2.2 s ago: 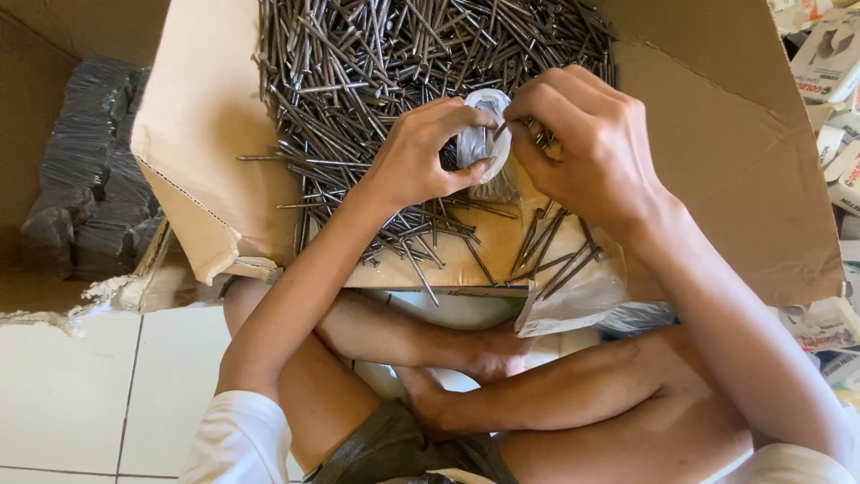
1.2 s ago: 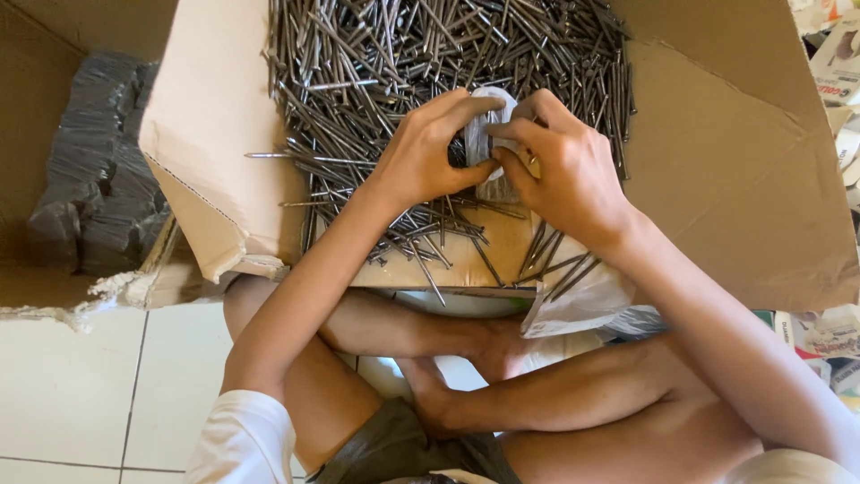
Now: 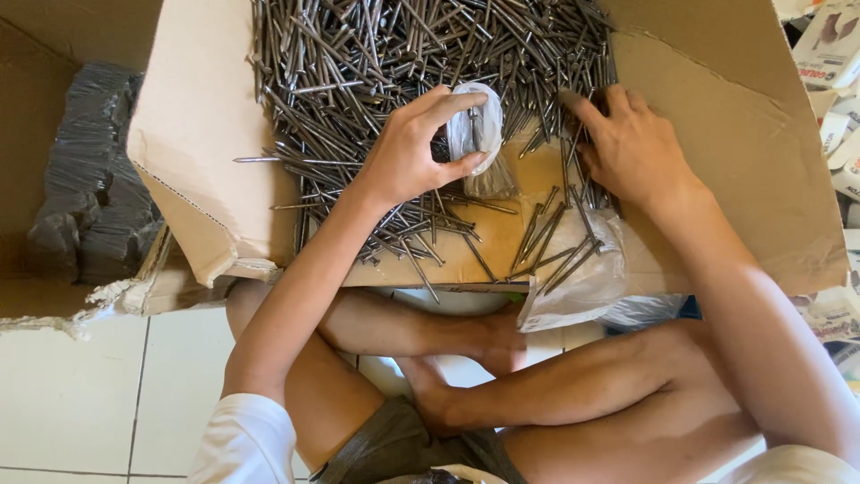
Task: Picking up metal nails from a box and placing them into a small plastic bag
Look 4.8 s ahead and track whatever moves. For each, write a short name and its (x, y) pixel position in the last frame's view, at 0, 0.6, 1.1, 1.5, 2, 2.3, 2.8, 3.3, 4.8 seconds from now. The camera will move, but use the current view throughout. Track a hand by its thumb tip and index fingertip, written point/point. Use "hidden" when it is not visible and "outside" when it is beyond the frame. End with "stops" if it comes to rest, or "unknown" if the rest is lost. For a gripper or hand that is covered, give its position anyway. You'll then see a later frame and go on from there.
metal nail: hidden hidden hidden (521, 101) (485, 122) (485, 131) (473, 121) hidden hidden
left hand: (478, 162)/(479, 98) (477, 163)/(479, 98) (481, 165)/(480, 100) (483, 160)/(480, 100) (482, 155)/(482, 97) (481, 155)/(483, 95) (475, 153)/(482, 94) (466, 158)/(473, 91) (474, 154)/(477, 81)
right hand: (586, 145)/(567, 92) (586, 144)/(575, 140) (577, 127)/(568, 117) (525, 101)/(555, 76) (495, 121)/(509, 100) (494, 118)/(499, 78) (478, 132)/(494, 118) (464, 147)/(474, 105) (464, 169)/(470, 119)

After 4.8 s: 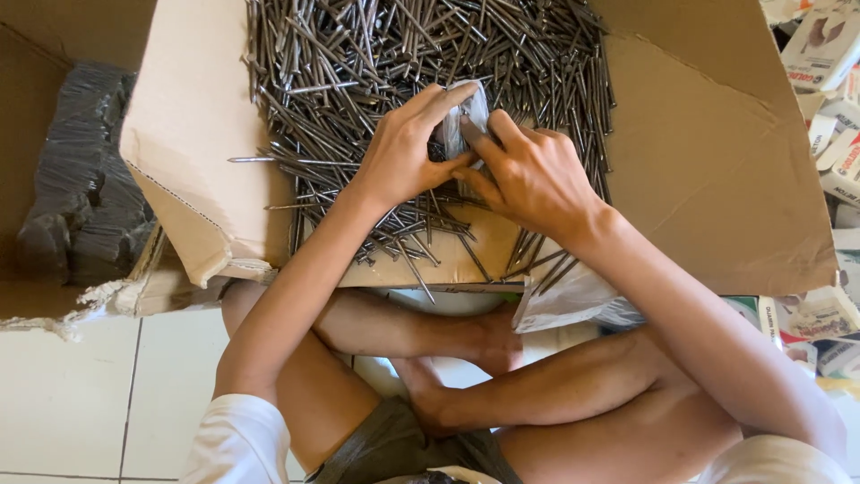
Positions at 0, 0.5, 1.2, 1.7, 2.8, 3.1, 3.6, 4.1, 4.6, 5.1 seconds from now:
metal nail: hidden hidden hidden hidden (580, 76) (483, 113) hidden hidden hidden hidden
right hand: (460, 169)/(467, 119) (515, 126)/(528, 96) (575, 145)/(595, 123) (585, 152)/(596, 133) (592, 75)/(605, 67) (501, 88)/(509, 88) (462, 128)/(474, 121) (463, 140)/(482, 135) (551, 159)/(547, 107) (556, 143)/(549, 118)

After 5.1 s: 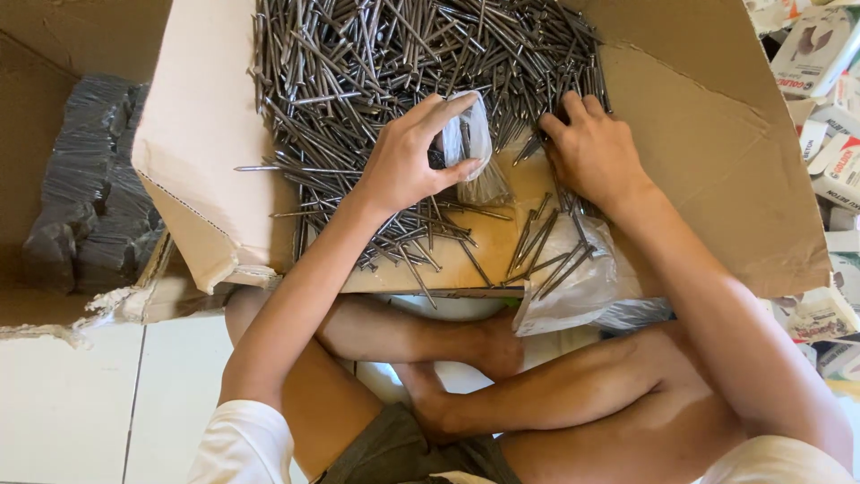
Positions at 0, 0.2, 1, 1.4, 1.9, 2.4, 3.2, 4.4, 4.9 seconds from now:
metal nail: hidden hidden (584, 103) (534, 92) (486, 134) hidden hidden hidden hidden
right hand: (554, 150)/(547, 126) (556, 146)/(551, 127) (595, 110)/(590, 96) (585, 87)/(576, 85) (501, 102)/(504, 99) (489, 129)/(475, 122) (496, 150)/(472, 119) (564, 153)/(570, 143) (564, 149)/(573, 148)

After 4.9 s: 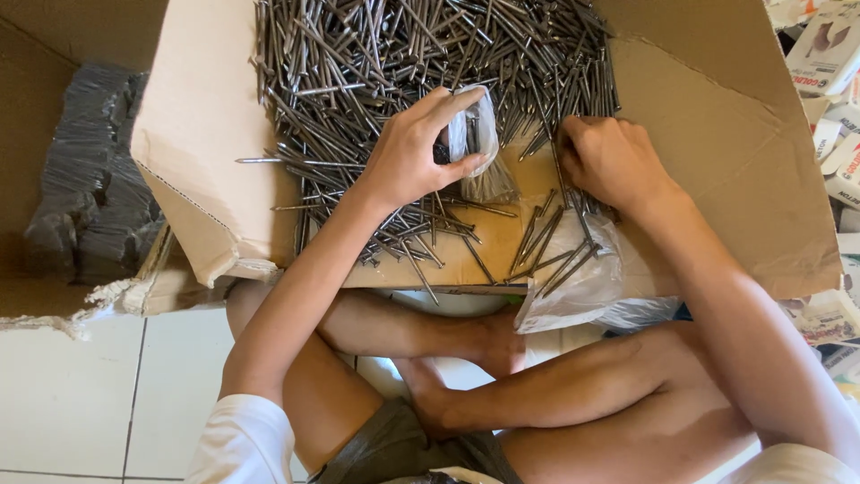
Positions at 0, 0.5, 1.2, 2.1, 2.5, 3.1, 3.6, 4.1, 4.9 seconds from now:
metal nail: hidden (555, 118) (486, 126) hidden hidden hidden hidden hidden hidden
right hand: (571, 145)/(580, 144) (563, 112)/(561, 104) (499, 100)/(501, 95) (494, 134)/(495, 136) (556, 134)/(561, 115) (588, 141)/(594, 118) (590, 152)/(598, 107) (604, 103)/(604, 88) (541, 136)/(556, 137)

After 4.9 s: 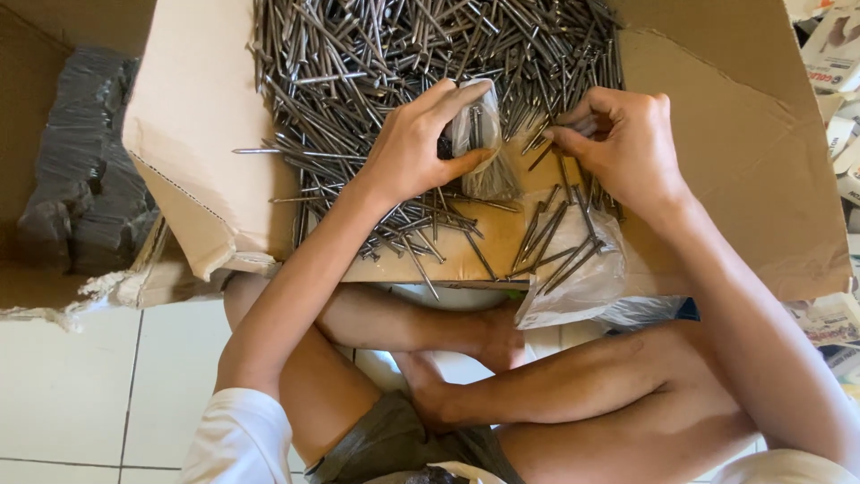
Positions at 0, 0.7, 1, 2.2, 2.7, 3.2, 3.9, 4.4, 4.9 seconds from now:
metal nail: (543, 155) (538, 141) (541, 99) hidden hidden hidden hidden hidden hidden
right hand: (547, 132)/(563, 132) (555, 121)/(564, 117) (555, 64)/(603, 28) (483, 153)/(475, 112) (593, 113)/(618, 90) (578, 136)/(589, 98) (591, 140)/(606, 84) (617, 112)/(615, 80) (620, 107)/(602, 72)

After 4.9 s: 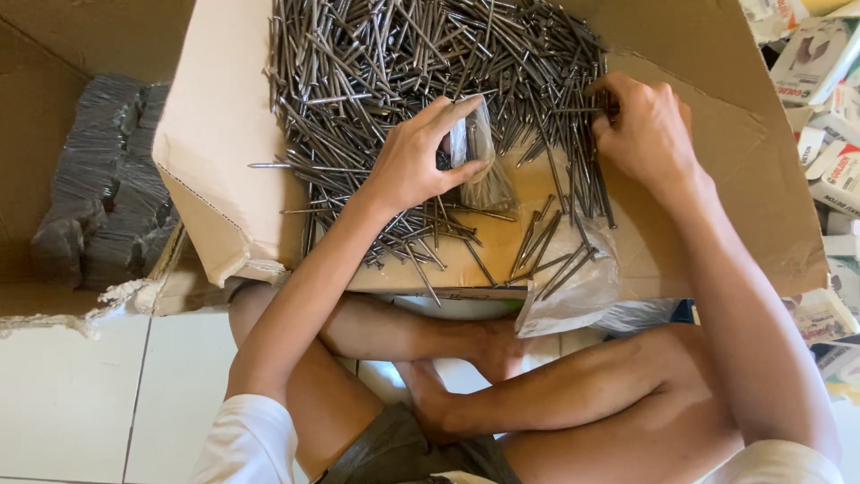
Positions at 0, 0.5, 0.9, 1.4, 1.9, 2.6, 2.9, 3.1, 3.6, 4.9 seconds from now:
metal nail: (575, 110) (570, 107) (570, 124) (513, 121) (484, 146) hidden hidden hidden hidden hidden
left hand: (487, 169)/(478, 97) (485, 171)/(478, 98) (485, 169)/(478, 98) (486, 163)/(481, 99) (484, 166)/(480, 98) (478, 163)/(479, 111) (466, 163)/(477, 108) (464, 165)/(477, 94) (461, 167)/(479, 97) (485, 173)/(478, 97)
right hand: (607, 121)/(590, 90) (603, 113)/(585, 98) (574, 117)/(581, 103) (526, 105)/(555, 49) (485, 139)/(487, 91) (474, 141)/(476, 109) (469, 153)/(467, 120) (478, 150)/(465, 120) (463, 166)/(467, 119) (577, 150)/(581, 133)

